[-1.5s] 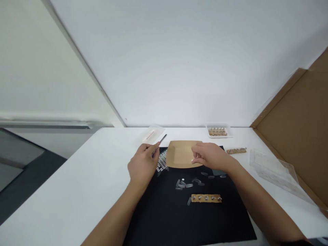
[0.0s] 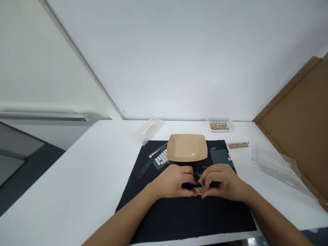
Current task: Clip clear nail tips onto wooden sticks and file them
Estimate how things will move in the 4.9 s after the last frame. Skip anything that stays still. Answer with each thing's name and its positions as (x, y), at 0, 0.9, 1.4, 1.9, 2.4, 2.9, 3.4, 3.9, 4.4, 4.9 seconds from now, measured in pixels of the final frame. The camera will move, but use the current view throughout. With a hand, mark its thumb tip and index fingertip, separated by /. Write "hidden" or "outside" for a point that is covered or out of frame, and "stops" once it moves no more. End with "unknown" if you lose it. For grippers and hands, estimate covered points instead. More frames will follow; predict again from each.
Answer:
wooden stick with metal nail holders: (200, 191) (200, 185) (200, 182) (200, 182) (200, 182) (197, 181) (198, 179) (201, 180) (205, 181) (205, 181)
left hand: (197, 197)/(195, 186) (195, 186)/(195, 187) (198, 187)/(195, 186) (198, 185)/(196, 187) (196, 187)/(195, 188) (195, 192)/(192, 185) (194, 183)/(196, 181) (201, 179)/(197, 174) (200, 178)/(196, 174) (203, 180)/(199, 176)
right hand: (201, 199)/(207, 191) (198, 189)/(204, 187) (201, 189)/(206, 186) (200, 188)/(204, 187) (200, 190)/(205, 187) (194, 189)/(200, 186) (196, 185)/(202, 185) (197, 181)/(201, 179) (197, 180)/(199, 172) (197, 184)/(199, 174)

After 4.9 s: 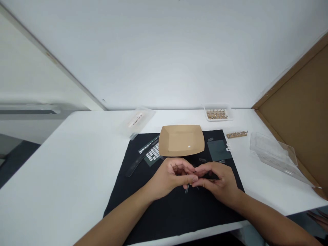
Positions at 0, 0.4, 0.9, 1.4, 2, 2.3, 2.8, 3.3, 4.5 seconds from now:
clear nail tip: hidden hidden hidden (197, 172) (197, 174) (197, 171) (199, 174) (198, 182) hidden
left hand: (199, 179)/(195, 173) (201, 183)/(199, 179) (200, 181)/(199, 179) (198, 177)/(194, 174) (199, 179)/(195, 177) (195, 172)/(193, 172) (197, 177)/(198, 177) (196, 187)/(200, 186) (191, 181)/(195, 184)
right hand: (193, 184)/(196, 172) (195, 190)/(196, 176) (197, 192)/(197, 176) (197, 181)/(197, 176) (198, 177)/(199, 178) (199, 175)/(200, 174) (202, 174)/(203, 175) (200, 184)/(202, 187) (196, 184)/(201, 184)

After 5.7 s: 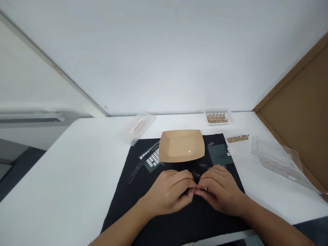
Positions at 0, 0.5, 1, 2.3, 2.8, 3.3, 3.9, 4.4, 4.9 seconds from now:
left hand: (193, 187)/(197, 189) (193, 191)/(196, 194) (192, 188)/(195, 187) (193, 191)/(197, 190) (195, 189)/(194, 189) (194, 190)/(200, 187) (198, 190)/(199, 191) (198, 194)/(206, 189) (202, 197)/(208, 190)
right hand: (197, 191)/(200, 192) (199, 194)/(198, 194) (198, 188)/(201, 192) (207, 177)/(210, 181) (206, 177)/(209, 181) (207, 176)/(211, 180) stops

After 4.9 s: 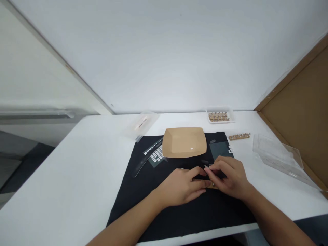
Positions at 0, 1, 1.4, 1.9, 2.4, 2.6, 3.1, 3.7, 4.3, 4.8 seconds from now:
wooden stick with metal nail holders: (211, 184) (215, 185) (213, 184) (214, 185) (214, 185) (214, 189) (207, 187) (204, 184) (201, 181) (202, 181)
clear nail tip: (206, 167) (211, 162) (211, 162) (214, 159) (216, 159) (218, 153) hidden hidden hidden hidden
left hand: (204, 191)/(210, 184) (209, 192)/(219, 186) (210, 194)/(221, 188) (210, 191)/(216, 179) (210, 190)/(212, 183) (208, 190)/(212, 186) (200, 189)/(207, 185) (198, 186)/(204, 181) (198, 186)/(201, 178) (197, 185)/(199, 177)
right hand: (209, 170)/(213, 173) (214, 163)/(216, 167) (214, 164)/(215, 167) (217, 161)/(218, 164) (218, 159)/(221, 164) (221, 154)/(221, 158) (221, 151)/(216, 150) (221, 149)/(218, 151) (219, 150)/(219, 148) (218, 150)/(215, 149)

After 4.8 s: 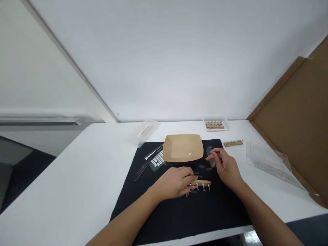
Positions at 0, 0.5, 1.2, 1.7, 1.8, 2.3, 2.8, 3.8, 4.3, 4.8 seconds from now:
wooden stick with metal nail holders: (199, 184) (195, 178) (197, 172) (196, 170) (196, 169) (194, 166) (193, 169) (193, 169) (194, 169) (196, 171)
left hand: (195, 187)/(197, 180) (194, 181)/(194, 175) (194, 177)/(195, 169) (194, 176)/(194, 168) (193, 174)/(194, 166) (192, 171)/(193, 164) (192, 174)/(194, 164) (193, 172)/(193, 166) (193, 172)/(193, 166) (194, 174)/(196, 169)
right hand: (213, 154)/(211, 153) (212, 157)/(207, 155) (218, 149)/(225, 134) (222, 147)/(221, 142) (219, 150)/(216, 145) (205, 169)/(201, 160) (204, 170)/(202, 164) (203, 169)/(202, 162) (205, 173)/(203, 162) (205, 173)/(203, 167)

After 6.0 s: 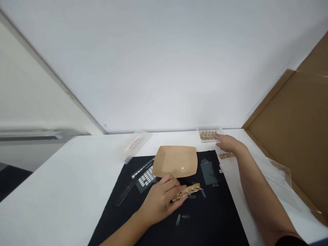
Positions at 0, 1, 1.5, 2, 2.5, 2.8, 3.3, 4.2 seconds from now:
wooden stick with metal nail holders: (187, 192) (187, 193) (186, 195) (187, 197) (187, 197) (187, 197) (188, 195) (185, 201)
wooden stick with metal nail holders: (228, 155) (228, 155) (228, 155) (230, 156) (229, 153) (230, 148) (200, 185) (185, 194)
right hand: (217, 144)/(214, 138) (215, 143)/(216, 139) (234, 153)/(234, 144) (235, 162)/(233, 153) (233, 158)/(233, 154) (235, 151)/(234, 149) (214, 174)/(207, 174) (199, 190)/(195, 191)

